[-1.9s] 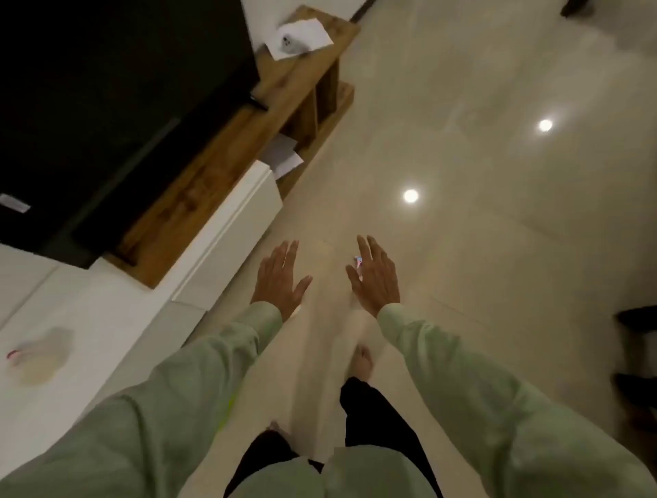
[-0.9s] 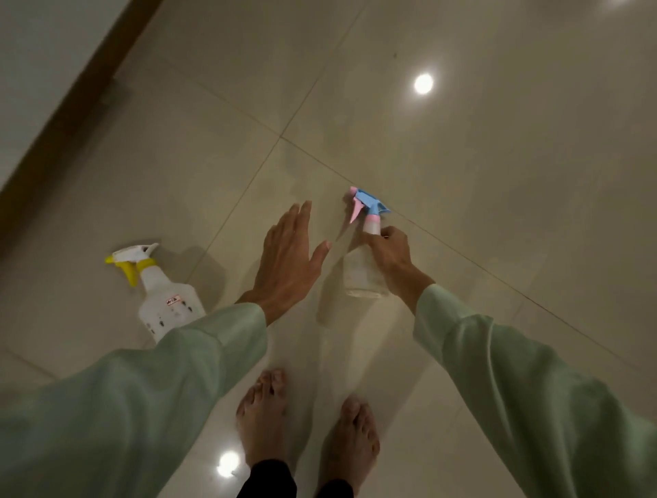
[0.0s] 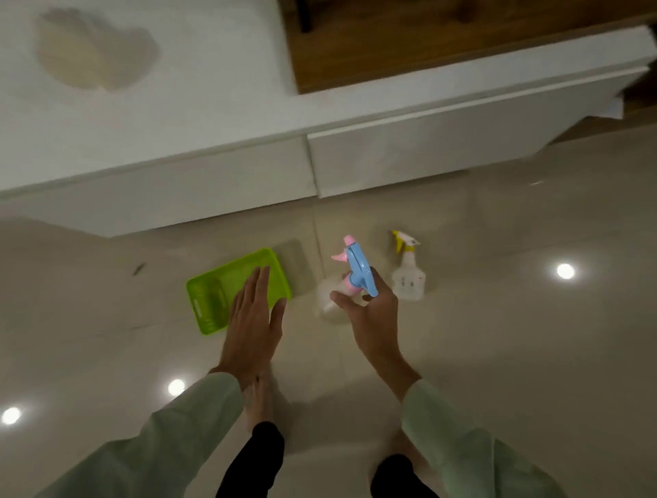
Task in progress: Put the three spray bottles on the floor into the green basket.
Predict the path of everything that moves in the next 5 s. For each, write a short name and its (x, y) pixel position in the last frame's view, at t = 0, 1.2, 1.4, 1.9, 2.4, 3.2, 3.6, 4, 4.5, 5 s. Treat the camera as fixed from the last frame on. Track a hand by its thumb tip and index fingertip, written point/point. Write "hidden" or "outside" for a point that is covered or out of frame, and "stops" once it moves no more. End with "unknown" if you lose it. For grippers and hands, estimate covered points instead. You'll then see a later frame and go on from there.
spray bottle with blue and pink trigger: (347, 284) (253, 272) stops
spray bottle with yellow and white trigger: (408, 271) (408, 271) (408, 271) (408, 271) (394, 281) (197, 294) (208, 292) stops
left hand: (281, 299)/(264, 267) (217, 284)/(206, 260) (259, 270)/(248, 242) (377, 259)/(368, 239) (358, 267)/(347, 244) (150, 309)/(134, 286) (173, 308)/(159, 290) (167, 308)/(157, 287) (71, 206)/(49, 171) outside
right hand: (332, 295)/(346, 278) (262, 289)/(271, 261) (308, 276)/(320, 252) (406, 260)/(422, 255) (386, 272)/(389, 265) (185, 301)/(189, 286) (198, 296)/(204, 289) (192, 311)/(209, 277) (121, 200)/(120, 154) outside

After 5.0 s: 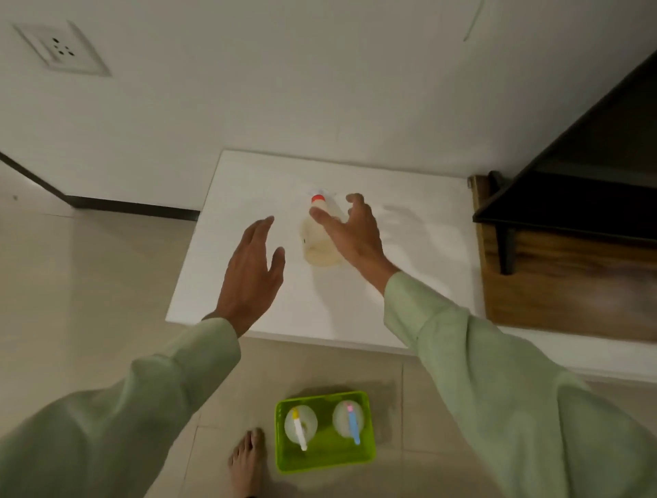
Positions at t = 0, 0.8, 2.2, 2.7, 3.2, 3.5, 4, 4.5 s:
spray bottle with yellow and white trigger: (301, 424) (301, 424) (301, 424) (299, 424) (297, 439) (297, 439) (298, 429) (299, 423)
spray bottle with red collar and white trigger: (321, 232) (313, 279) (322, 447) (324, 454) stops
left hand: (279, 249)/(269, 217) (267, 294)/(262, 262) (298, 434)/(282, 411) (297, 428)/(293, 432) (298, 436)/(285, 425) (296, 442)/(281, 429) (299, 428)/(289, 426) (300, 424)/(291, 425)
right hand: (312, 210)/(344, 199) (306, 254)/(313, 246) (324, 457)/(325, 445) (338, 473)/(353, 448) (322, 455)/(328, 449) (322, 454)/(338, 437) (351, 420)/(358, 418) (348, 420)/(359, 415)

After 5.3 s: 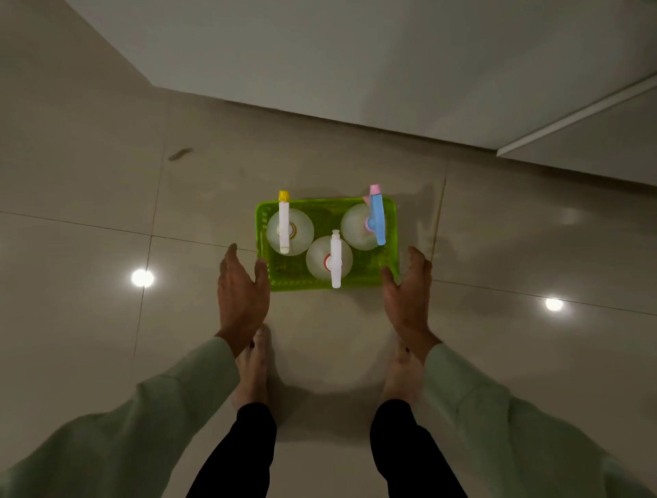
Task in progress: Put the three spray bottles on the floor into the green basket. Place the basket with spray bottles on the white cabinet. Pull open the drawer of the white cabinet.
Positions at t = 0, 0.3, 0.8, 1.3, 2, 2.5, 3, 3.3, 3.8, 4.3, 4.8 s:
spray bottle with blue and pink trigger: (366, 224) (366, 224) (388, 202) outside outside outside stops
spray bottle with yellow and white trigger: (289, 230) (289, 230) (275, 205) outside outside outside stops
spray bottle with red collar and white trigger: (331, 259) (330, 258) (332, 246) outside outside outside stops
green plastic basket: (327, 243) (327, 243) (328, 225) outside outside outside stops
white cabinet drawer: (344, 60) (344, 60) (344, 60) (344, 60) (344, 60) (344, 60) (344, 60) (331, 68) outside (319, 72) (296, 230)
left hand: (262, 260)/(235, 244) (267, 259)/(260, 237) (230, 241)/(238, 228) outside outside outside (222, 70)/(246, 99) (220, 78)/(259, 81) (240, 48)/outside (229, 108)/(266, 57) (189, 264)/(243, 219)
right hand: (384, 271)/(408, 251) (387, 264)/(388, 242) (417, 259)/(414, 227) outside outside outside (429, 111)/(377, 118) (433, 112)/(379, 117) (321, 77)/(334, 16) (378, 138)/(347, 74) (352, 299)/(321, 233)

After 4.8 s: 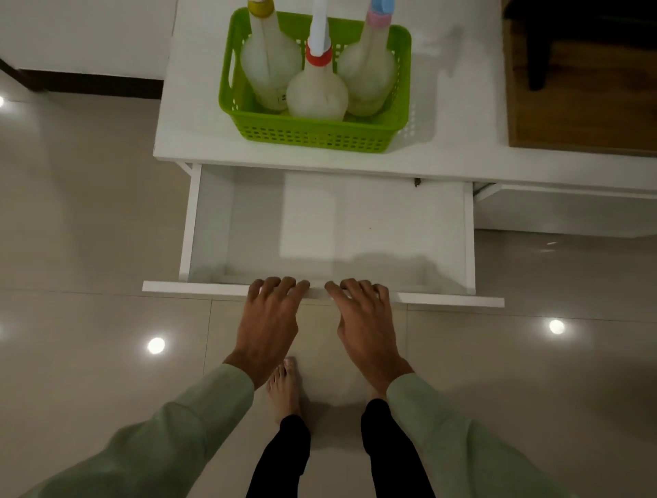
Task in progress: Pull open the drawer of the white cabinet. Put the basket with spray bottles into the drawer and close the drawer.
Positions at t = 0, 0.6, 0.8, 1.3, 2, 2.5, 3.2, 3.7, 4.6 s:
spray bottle with blue and pink trigger: (370, 56) (370, 56) (370, 56) (369, 65) (393, 175) (379, 232) (360, 246) (358, 245) (358, 213)
spray bottle with yellow and white trigger: (268, 51) (268, 51) (268, 51) (267, 57) (274, 172) (295, 230) (296, 245) (296, 244) (297, 212)
spray bottle with red collar and white trigger: (317, 82) (317, 82) (317, 82) (317, 88) (331, 216) (336, 265) (328, 273) (328, 271) (327, 237)
green plastic basket: (315, 85) (315, 85) (315, 85) (319, 90) (330, 201) (336, 249) (328, 261) (326, 259) (327, 226)
white cabinet drawer: (323, 287) (324, 307) (324, 307) (324, 307) (324, 307) (324, 307) (324, 307) (324, 307) (323, 272)
left hand: (279, 306)/(299, 285) (284, 182)/(279, 164) (247, 57)/(241, 33) (240, 85)/(229, 45) (228, 205)/(228, 161) (262, 258)/(263, 224) (276, 261)/(270, 242) (272, 276)/(259, 243) (311, 275)/(298, 267)
right hand: (349, 315)/(332, 287) (351, 206)/(358, 192) (397, 103)/(417, 95) (395, 97)/(399, 54) (424, 211)/(423, 167) (411, 264)/(408, 230) (375, 256)/(381, 246) (384, 270)/(399, 246) (361, 283)/(360, 272)

